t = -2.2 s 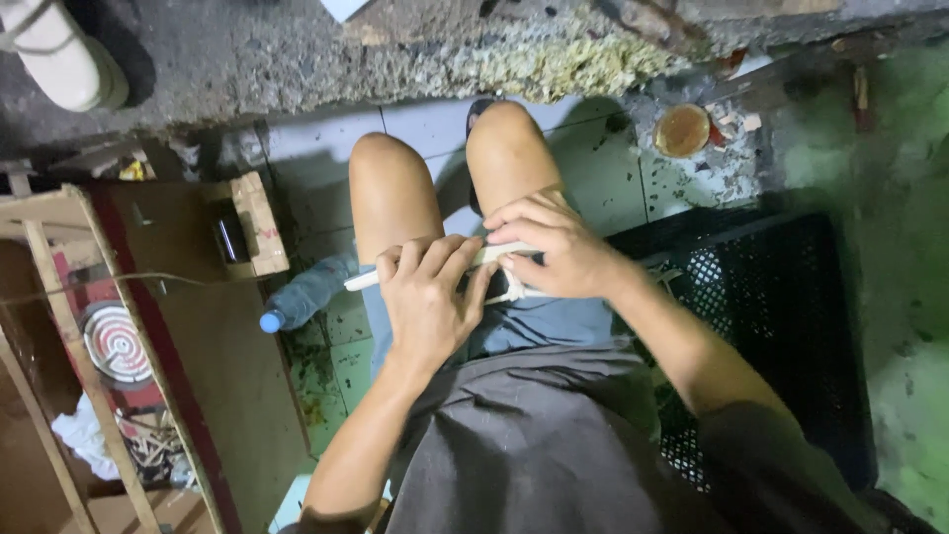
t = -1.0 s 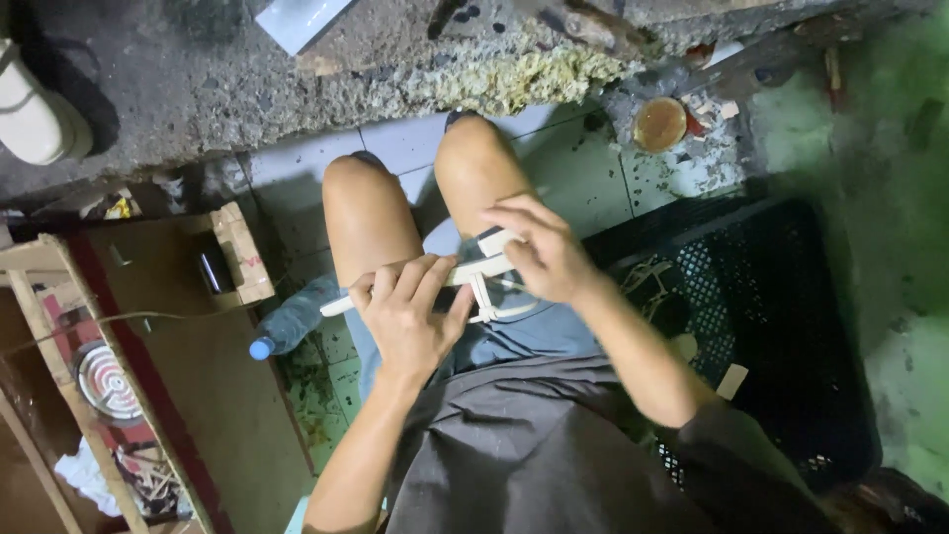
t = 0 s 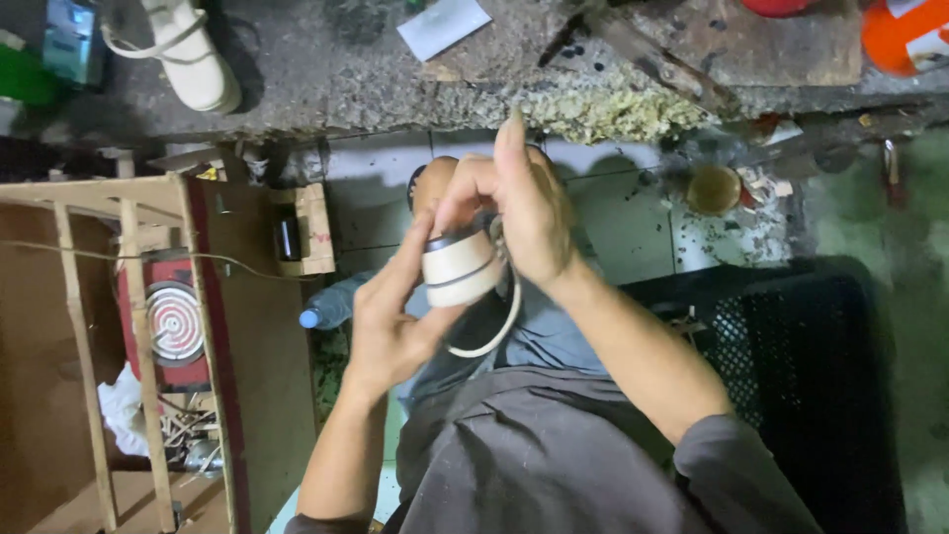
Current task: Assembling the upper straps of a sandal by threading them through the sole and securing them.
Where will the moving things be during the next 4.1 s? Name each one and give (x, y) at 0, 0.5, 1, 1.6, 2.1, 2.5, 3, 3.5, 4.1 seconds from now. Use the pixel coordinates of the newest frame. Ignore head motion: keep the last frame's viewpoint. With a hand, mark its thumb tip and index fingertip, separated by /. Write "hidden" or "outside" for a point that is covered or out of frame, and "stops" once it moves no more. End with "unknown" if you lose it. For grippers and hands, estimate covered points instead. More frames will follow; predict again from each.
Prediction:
cream strappy sandal: (466, 267) (463, 254) (425, 298) (504, 289) (507, 297) (509, 294) (513, 300) (493, 244) (520, 231)
long rusty metal hand tool: (660, 62) (660, 62) (660, 62) (632, 212) (576, 295) (576, 236) (574, 209) (658, 179) (662, 241)
left hand: (471, 289)/(425, 216) (369, 237)/(397, 218) (315, 233)/(365, 233) (483, 198)/(500, 193) (491, 209)/(508, 206) (482, 207)/(502, 203) (484, 209)/(504, 205) (451, 151)/(497, 168) (491, 182)/(549, 227)
right hand: (514, 126)/(436, 230) (558, 204)/(550, 221) (506, 267)/(521, 290) (552, 173)/(557, 151) (520, 260)/(518, 261) (522, 219)/(526, 223) (523, 204)/(531, 207) (554, 158)/(565, 159) (564, 218)/(570, 223)

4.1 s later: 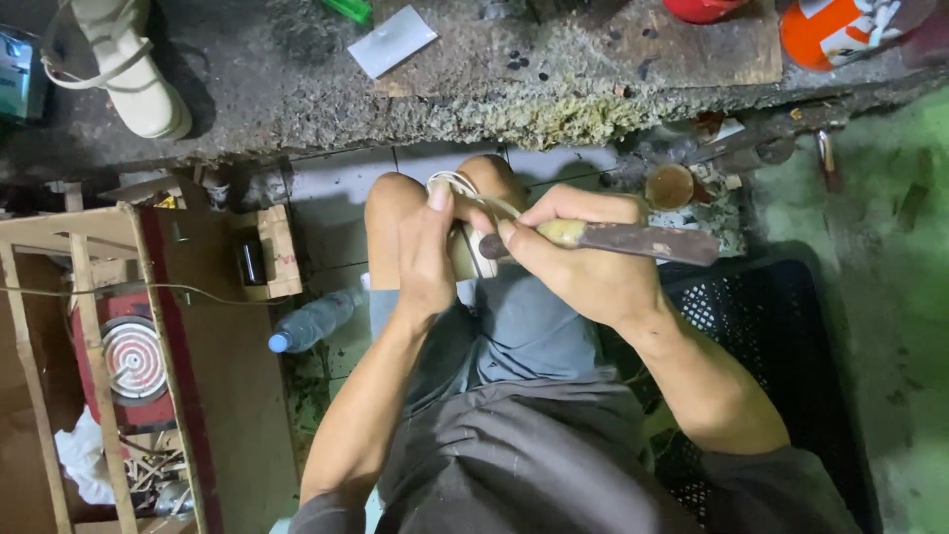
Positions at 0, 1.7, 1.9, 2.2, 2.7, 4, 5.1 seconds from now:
cream strappy sandal: (472, 237) (469, 273) (469, 281) (442, 273) (466, 266) (449, 272) (437, 215)
long rusty metal hand tool: (601, 237) (558, 111) (659, 78) (620, 59) stops
left hand: (440, 192)/(500, 232) (456, 317)/(454, 281) (440, 318)/(453, 289) (408, 276)/(428, 254) (487, 264)/(486, 233) (382, 285)/(358, 264) (476, 306)/(449, 258)
right hand: (510, 222)/(517, 227) (533, 78)/(534, 62) (551, 44)/outside (505, 240)/(478, 221) (491, 255)/(481, 240) (530, 283)/(495, 232) (459, 256)/(455, 256)

